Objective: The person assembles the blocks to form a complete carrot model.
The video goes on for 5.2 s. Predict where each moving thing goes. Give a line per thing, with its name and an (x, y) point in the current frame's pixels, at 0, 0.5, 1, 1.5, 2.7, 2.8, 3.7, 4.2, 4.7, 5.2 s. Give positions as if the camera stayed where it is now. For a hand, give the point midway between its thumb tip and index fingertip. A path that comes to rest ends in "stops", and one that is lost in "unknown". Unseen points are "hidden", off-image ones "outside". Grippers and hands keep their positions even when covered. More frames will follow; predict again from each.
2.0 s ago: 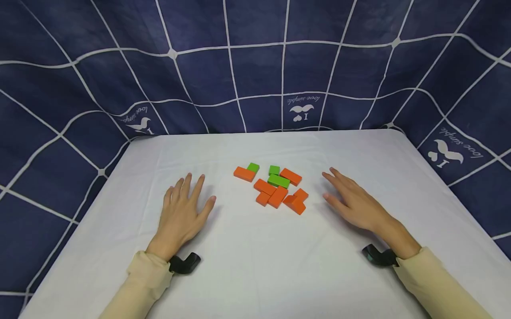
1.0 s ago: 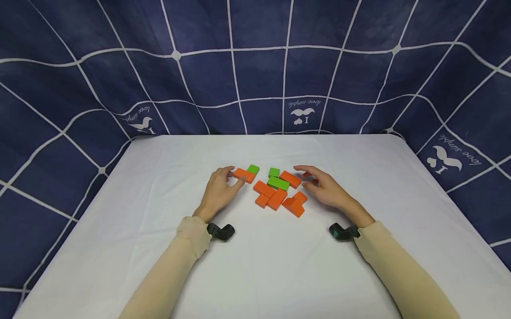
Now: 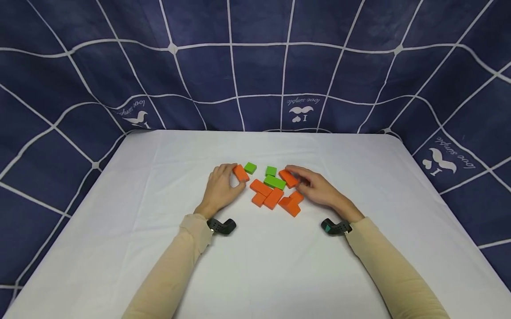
orange rectangular block: (241, 174) (241, 174) (237, 174) (239, 177) (249, 209) (250, 210) (251, 213) (249, 216) (249, 220) (248, 221)
orange rectangular block: (288, 178) (288, 178) (289, 177) (291, 176) (297, 176) (295, 176) (264, 211) (260, 224) stops
left hand: (236, 174) (237, 174) (234, 174) (235, 177) (246, 210) (246, 213) (248, 217) (249, 219) (246, 222) (245, 223)
right hand: (290, 177) (289, 177) (289, 176) (293, 172) (294, 172) (293, 175) (258, 213) (255, 227) stops

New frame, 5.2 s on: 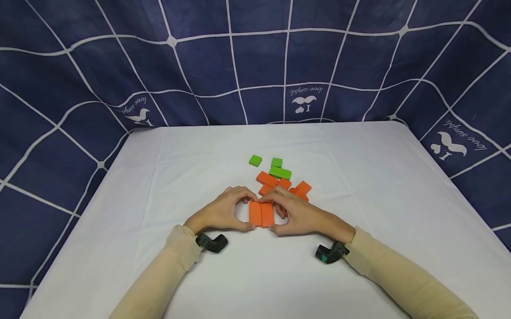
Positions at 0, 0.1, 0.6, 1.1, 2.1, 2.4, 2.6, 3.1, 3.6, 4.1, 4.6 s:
orange rectangular block: (283, 184) (283, 184) (283, 184) (283, 184) (292, 182) (293, 181) (294, 179) (292, 178) (292, 179) (289, 189) (280, 210)
orange triangular block: (297, 193) (297, 193) (297, 193) (297, 193) (304, 189) (307, 187) stops
right hand: (263, 217) (263, 216) (262, 217) (260, 215) (276, 188) (286, 182) (296, 180) (305, 179) (295, 180) (290, 192) (281, 214)

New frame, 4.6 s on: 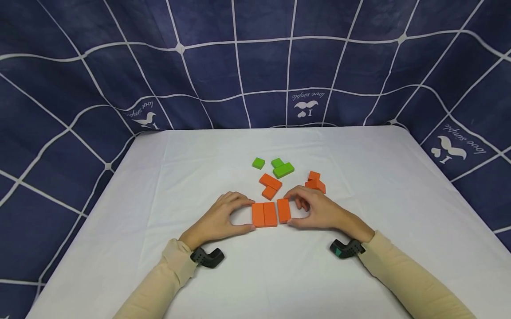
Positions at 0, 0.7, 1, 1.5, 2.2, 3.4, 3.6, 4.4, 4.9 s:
small orange square block: (315, 175) (315, 175) (315, 175) (314, 176) (314, 176) (297, 184) (289, 194) (268, 230) (268, 231)
right hand: (284, 214) (281, 216) (281, 215) (295, 189) (317, 172) (299, 188) (291, 198) (268, 235) (267, 237)

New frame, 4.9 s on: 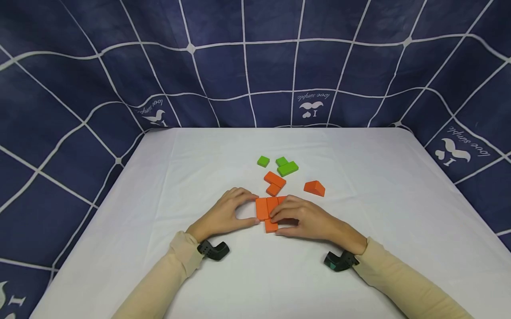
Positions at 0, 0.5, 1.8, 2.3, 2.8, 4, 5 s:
small orange square block: (273, 190) (273, 190) (277, 186) (279, 190) (285, 215) (283, 224) (282, 223)
right hand: (271, 232) (270, 205) (275, 187) (279, 192) (284, 220) (284, 230) (282, 179)

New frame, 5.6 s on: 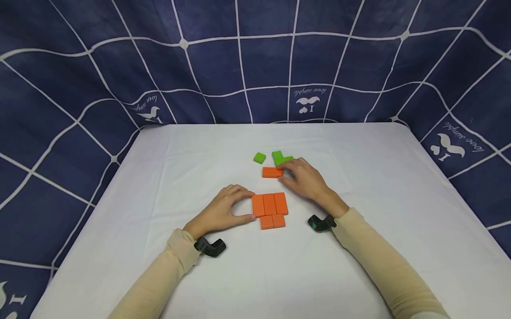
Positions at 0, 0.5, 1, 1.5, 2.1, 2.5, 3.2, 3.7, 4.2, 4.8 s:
orange rectangular block: (272, 172) (272, 173) (272, 175) (274, 204) (274, 234) (274, 233) stops
right hand: (277, 173) (276, 174) (278, 176) (281, 208) (280, 237) (281, 239) (279, 240) (281, 234) (300, 197) (312, 183)

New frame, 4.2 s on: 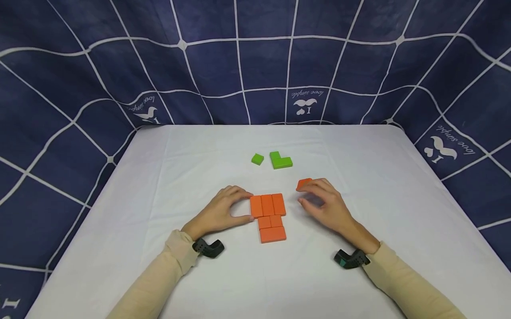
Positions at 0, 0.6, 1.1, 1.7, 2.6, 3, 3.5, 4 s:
orange triangular block: (305, 184) (306, 184) (307, 186) (302, 190) (273, 240) (274, 244) stops
right hand: (298, 198) (310, 184) (307, 189) (306, 193) (279, 244) (276, 251) (276, 249) (275, 234)

